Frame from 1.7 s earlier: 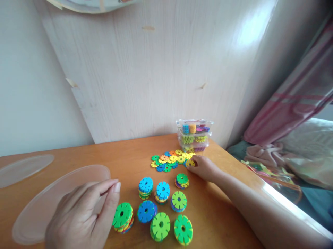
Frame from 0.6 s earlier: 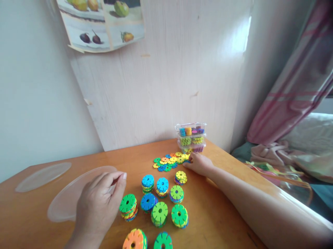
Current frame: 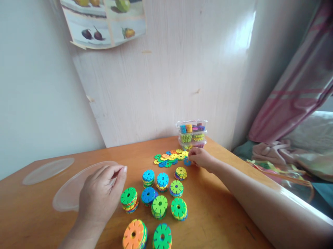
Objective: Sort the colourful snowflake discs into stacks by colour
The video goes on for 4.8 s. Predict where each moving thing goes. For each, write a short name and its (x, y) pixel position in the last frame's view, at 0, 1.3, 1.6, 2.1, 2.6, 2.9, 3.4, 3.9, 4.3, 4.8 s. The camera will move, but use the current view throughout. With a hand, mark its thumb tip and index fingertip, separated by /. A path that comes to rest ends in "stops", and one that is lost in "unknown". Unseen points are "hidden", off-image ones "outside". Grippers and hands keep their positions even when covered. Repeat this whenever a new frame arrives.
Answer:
blue snowflake disc: (187, 162) (175, 172) stops
yellow snowflake disc: hidden hidden hidden hidden (190, 162) (191, 163) (192, 163) (187, 176) (187, 176) hidden
yellow snowflake disc: hidden hidden hidden hidden hidden hidden hidden (192, 162) (187, 172) (188, 174)
right hand: (189, 160)/(191, 158) (170, 173)/(179, 176) (183, 156)/(185, 162) (184, 158)/(177, 157) (194, 160)/(192, 158) (191, 168)/(192, 165) (193, 167)/(194, 163) (193, 168)/(193, 163) (189, 175)/(189, 169) (181, 166)/(182, 160)

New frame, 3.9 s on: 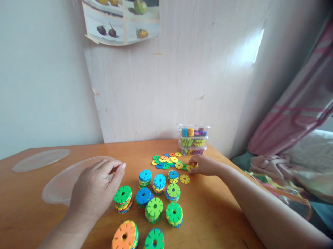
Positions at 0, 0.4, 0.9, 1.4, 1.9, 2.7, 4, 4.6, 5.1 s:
yellow snowflake disc: (190, 167) (185, 176) (185, 179) hidden hidden hidden hidden hidden hidden
yellow snowflake disc: (179, 165) (179, 165) (179, 165) (185, 178) (185, 178) hidden hidden hidden hidden
green snowflake disc: (185, 167) (185, 167) (185, 167) (185, 166) (185, 166) (185, 176) hidden hidden hidden
green snowflake disc: hidden hidden hidden (180, 164) (180, 164) (180, 164) (180, 164) (182, 165) (186, 178)
right hand: (191, 172)/(192, 168) (187, 179)/(187, 173) (179, 170)/(180, 163) (188, 179)/(186, 171) (186, 170)/(189, 167) (192, 167)/(193, 168) (187, 169)/(186, 169) (183, 169)/(186, 165) (185, 174)/(185, 168)

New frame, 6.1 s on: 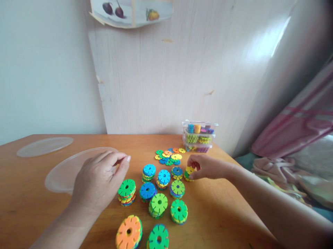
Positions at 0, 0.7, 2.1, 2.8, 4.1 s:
yellow snowflake disc: (176, 157) (175, 156) (190, 174) hidden hidden
green snowflake disc: hidden hidden (184, 159) (189, 174) hidden
yellow snowflake disc: hidden hidden hidden (182, 157) (190, 174)
right hand: (191, 178)/(190, 168) (175, 160)/(177, 158) (185, 167)/(183, 160) (182, 161)/(186, 157) (193, 165)/(193, 162)

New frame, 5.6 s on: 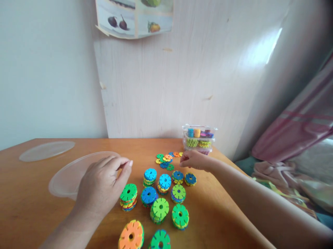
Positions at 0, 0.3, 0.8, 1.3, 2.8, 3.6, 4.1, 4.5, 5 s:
orange snowflake disc: (176, 154) (174, 154) (165, 155) (153, 167) hidden hidden hidden hidden hidden
orange snowflake disc: hidden hidden hidden hidden (160, 151) (144, 162) hidden hidden hidden
yellow snowflake disc: hidden hidden hidden (167, 160) (167, 160) (165, 159) (147, 163) (144, 162) hidden
green snowflake disc: hidden hidden hidden hidden (163, 161) (163, 161) (163, 161) (164, 161) (153, 167)
right hand: (181, 166)/(183, 165) (173, 161)/(170, 157) (165, 161)/(164, 155) (158, 158)/(163, 158) (169, 154)/(165, 154) (170, 163)/(167, 161) (152, 167)/(152, 160) (166, 166)/(165, 162) (153, 166)/(153, 159)

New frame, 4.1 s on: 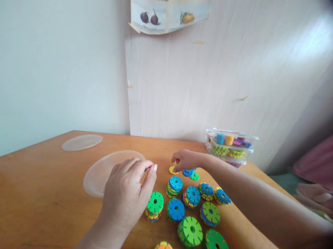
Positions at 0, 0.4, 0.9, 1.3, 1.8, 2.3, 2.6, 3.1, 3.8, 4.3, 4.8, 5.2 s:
green snowflake disc: (185, 166) (185, 166) (173, 170) (174, 169) hidden hidden hidden hidden hidden hidden hidden hidden
yellow snowflake disc: (180, 166) (180, 166) (181, 166) (181, 166) (173, 170) (174, 167) (175, 168) (175, 168) (175, 168) hidden hidden hidden
blue snowflake disc: hidden hidden hidden hidden hidden hidden (191, 169) (190, 168) (188, 170) (176, 168) stops
right hand: (174, 172)/(173, 163) (188, 171)/(186, 166) (175, 170)/(174, 162) (184, 172)/(184, 166) (175, 173)/(174, 163) (172, 176)/(172, 166) (180, 166)/(180, 162) (194, 174)/(192, 168) (189, 176)/(187, 167) (178, 167)/(179, 166) (184, 168)/(181, 165) (190, 175)/(188, 167)

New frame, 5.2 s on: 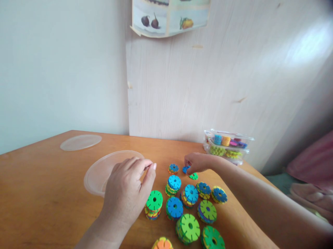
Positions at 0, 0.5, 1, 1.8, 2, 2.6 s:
blue snowflake disc: (186, 169) (174, 167) (174, 167) (174, 167) hidden hidden
blue snowflake disc: (193, 169) (193, 169) (194, 169) (180, 162) (176, 164) (174, 167)
right hand: (188, 175)/(187, 167) (182, 167)/(182, 161) (191, 169)/(197, 170) (183, 158)/(181, 157) (179, 161)/(177, 159) (196, 181)/(196, 173)

